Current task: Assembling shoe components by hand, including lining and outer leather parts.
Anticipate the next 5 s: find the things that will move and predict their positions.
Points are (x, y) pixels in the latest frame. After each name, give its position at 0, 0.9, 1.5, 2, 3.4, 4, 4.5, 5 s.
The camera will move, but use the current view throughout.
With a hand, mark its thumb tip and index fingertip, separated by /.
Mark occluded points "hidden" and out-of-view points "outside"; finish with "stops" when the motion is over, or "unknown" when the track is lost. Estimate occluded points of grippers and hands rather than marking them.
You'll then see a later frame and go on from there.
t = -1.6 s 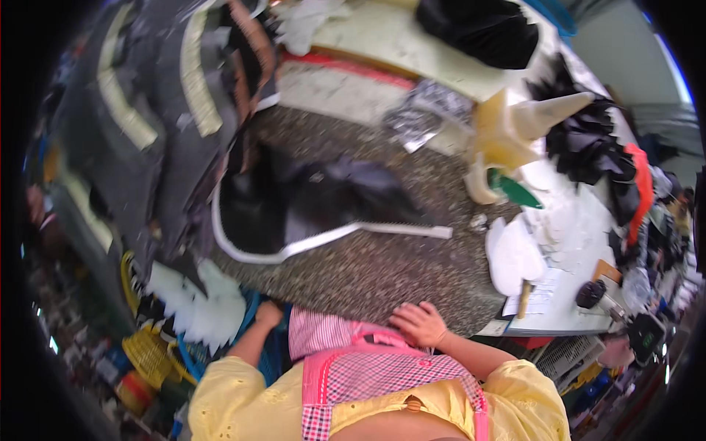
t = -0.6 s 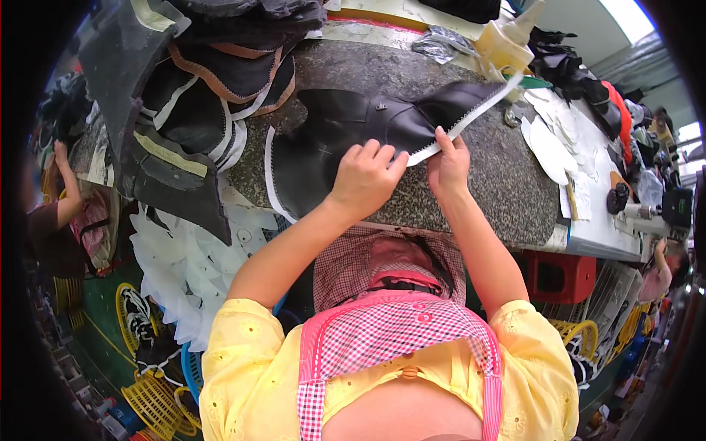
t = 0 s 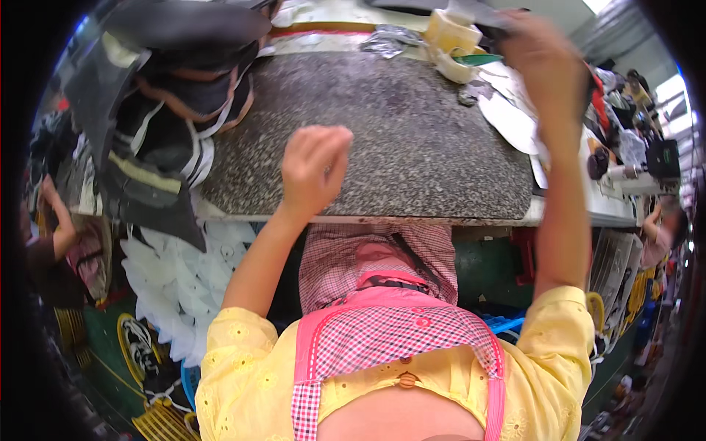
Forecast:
black leather boot upper with white edging: (463, 11) (395, 145) (380, 130) (380, 130) (380, 130) (380, 130) (380, 130) (391, 137)
white notched semicircular heel stiffener: (510, 121) (510, 121) (522, 126) (516, 125) (394, 139) (356, 160) stops
left hand: (343, 148)/(347, 135) (341, 184)/(364, 169) (512, 157)/(514, 148) (511, 156)/(508, 149) (359, 181)/(351, 152) (333, 163)/(337, 149) (334, 159)/(339, 145) (341, 194)/(337, 149)
right hand: (507, 38)/(504, 17) (508, 140)/(522, 127) (527, 154)/(532, 144) (529, 153)/(532, 145) (430, 141)/(422, 132) (378, 154)/(388, 165) (378, 158)/(391, 165) (372, 162)/(383, 156)

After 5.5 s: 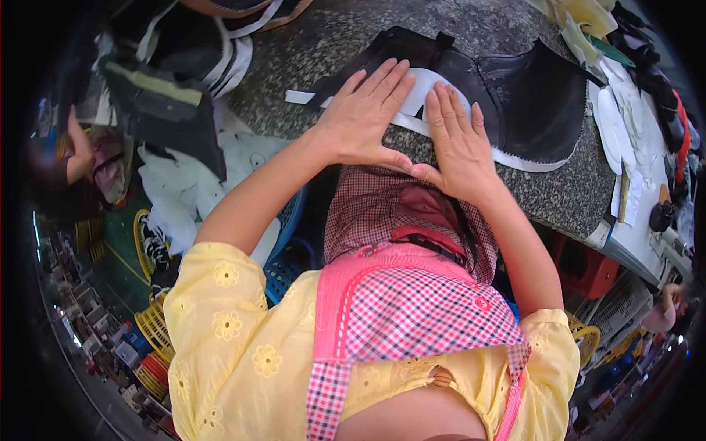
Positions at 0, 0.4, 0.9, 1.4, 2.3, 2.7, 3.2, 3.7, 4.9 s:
black leather boot upper with white edging: (480, 94) (471, 122) (445, 198) (482, 148) (524, 121) (510, 141) (519, 143) (512, 146) (496, 151)
white notched semicircular heel stiffener: (421, 90) (425, 132) hidden hidden hidden hidden hidden hidden hidden
left hand: (404, 174)/(407, 84) (404, 156)/(417, 134) (448, 184)/(431, 149) (485, 70)/(462, 1) (542, 136)/(517, 72) (530, 135)/(513, 73) (529, 154)/(525, 83) (525, 134)/(511, 80) (495, 94)/(478, 94)
right hand: (415, 172)/(438, 100) (446, 159)/(453, 136) (478, 206)/(481, 175) (526, 155)/(518, 141) (535, 141)/(537, 120) (525, 141)/(527, 122) (526, 140)/(529, 123) (538, 147)/(535, 126) (535, 128)/(524, 125)

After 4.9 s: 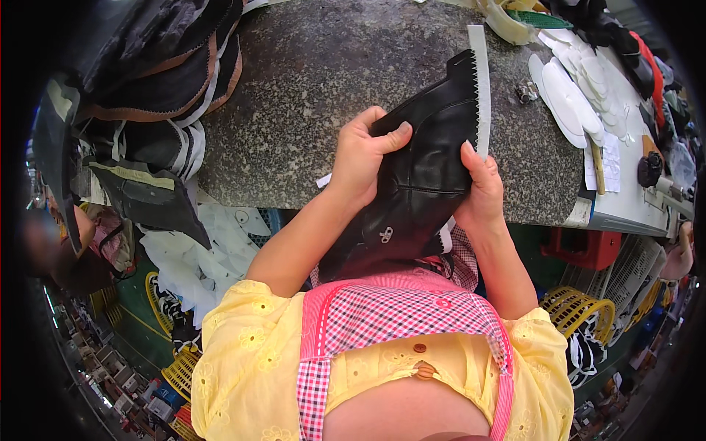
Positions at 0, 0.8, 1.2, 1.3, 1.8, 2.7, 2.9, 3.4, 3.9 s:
black leather boot upper with white edging: (419, 182) (424, 181) (429, 190) (434, 180) (435, 151) (436, 164) (425, 112) (356, 126) (357, 117)
left hand: (412, 123)/(397, 127) (442, 152)/(429, 121) (429, 139)/(427, 107) (426, 171)/(419, 121) (438, 169)/(416, 105) (416, 132)/(428, 111) (363, 51)/(375, 31) (299, 145)/(267, 108) (218, 271)/(210, 264)
right hand: (462, 143)/(450, 144) (456, 153)/(448, 147) (470, 104)/(448, 114) (478, 95)/(454, 104) (451, 167)/(444, 145) (471, 171)/(460, 142) (509, 186)/(500, 165) (376, 199)/(359, 160) (322, 263)/(307, 253)

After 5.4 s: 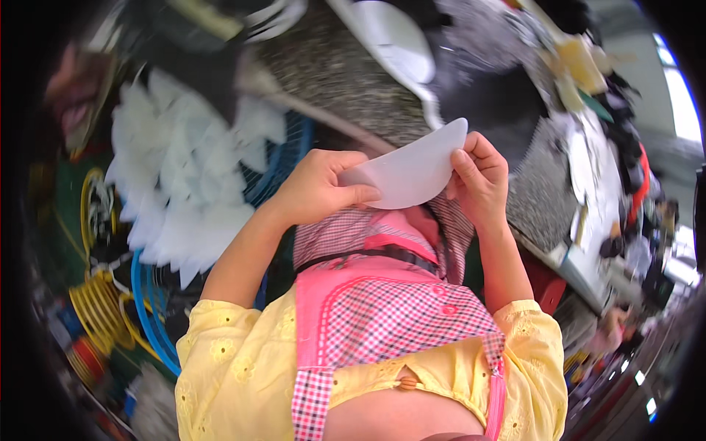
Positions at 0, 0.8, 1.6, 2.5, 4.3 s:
translucent white toe stiffener: (408, 171) (502, 148) (511, 165) (522, 183) (522, 183)
left hand: (374, 199)/(381, 151) (474, 152)/(477, 137) (482, 173)/(501, 145) unknown
right hand: (454, 148)/(453, 157) (510, 135)/(515, 138) (510, 192)/(520, 150) outside unknown

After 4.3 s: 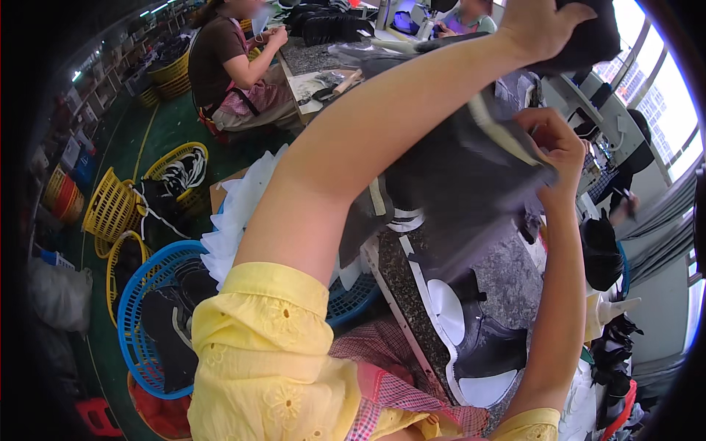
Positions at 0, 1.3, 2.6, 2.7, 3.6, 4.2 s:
black leather boot upper with white edging: (480, 336) (480, 336) (559, 435) (535, 426) (481, 399) (452, 340)
grey boot lining with cream tape: (585, 39) (268, 60) (463, 352) (476, 350) (476, 350) (474, 292)
grey boot lining with cream tape: (469, 176) (502, 129) (481, 135) stops
left hand: outside (241, 43)/(229, 41) (490, 416)/(512, 402) (499, 403)/(525, 380) (440, 371)/(455, 364) (428, 291)/(434, 283)
right hand: (517, 132)/(525, 99) (556, 178)/(559, 145) outside outside (511, 432)/(515, 431) (472, 345)/(472, 353)

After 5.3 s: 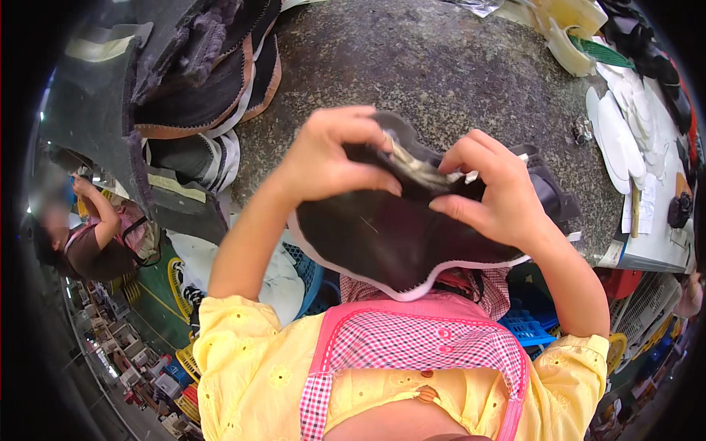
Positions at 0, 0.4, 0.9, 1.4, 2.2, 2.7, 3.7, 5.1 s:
black leather boot upper with white edging: (419, 226) (422, 253) (422, 255) (424, 248) (429, 252) (420, 254) (440, 261) (439, 262)
grey boot lining with cream tape: (414, 149) (385, 183) (379, 176) (383, 182) (399, 185) (384, 182) (418, 204) (417, 210)
left hand: (389, 190)/(385, 159) (382, 219)/(366, 207) (377, 214)/(369, 191) (371, 217)/(365, 198) (369, 218)/(368, 217) (381, 213)/(362, 204) (414, 243)/(372, 213) (399, 245)/(393, 236)
right hand: (441, 200)/(454, 175) (427, 226)/(449, 203) (430, 210)/(458, 199) (428, 211)/(460, 201) (432, 207)/(462, 205) (432, 216)/(459, 212) (437, 229)/(447, 216) (435, 225)/(454, 215)

